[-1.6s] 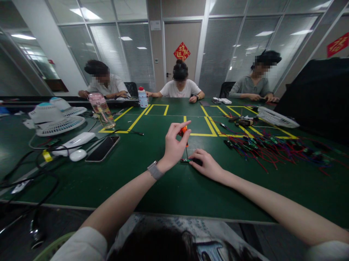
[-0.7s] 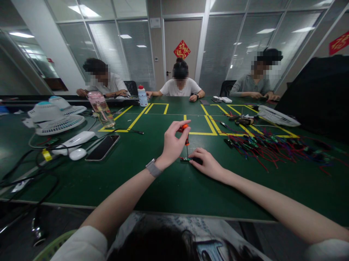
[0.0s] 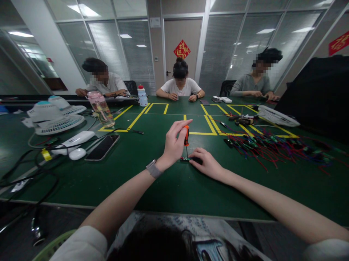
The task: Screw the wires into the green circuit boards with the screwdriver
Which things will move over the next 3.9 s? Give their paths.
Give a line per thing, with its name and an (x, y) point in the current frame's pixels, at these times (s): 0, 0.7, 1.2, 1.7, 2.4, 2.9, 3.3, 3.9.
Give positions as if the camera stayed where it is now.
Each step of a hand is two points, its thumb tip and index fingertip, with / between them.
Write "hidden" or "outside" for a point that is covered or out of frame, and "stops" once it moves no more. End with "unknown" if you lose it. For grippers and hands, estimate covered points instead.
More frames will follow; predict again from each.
left hand: (186, 127)/(193, 122) (190, 130)/(193, 125) (190, 129)/(191, 125) (190, 129)/(194, 124) stops

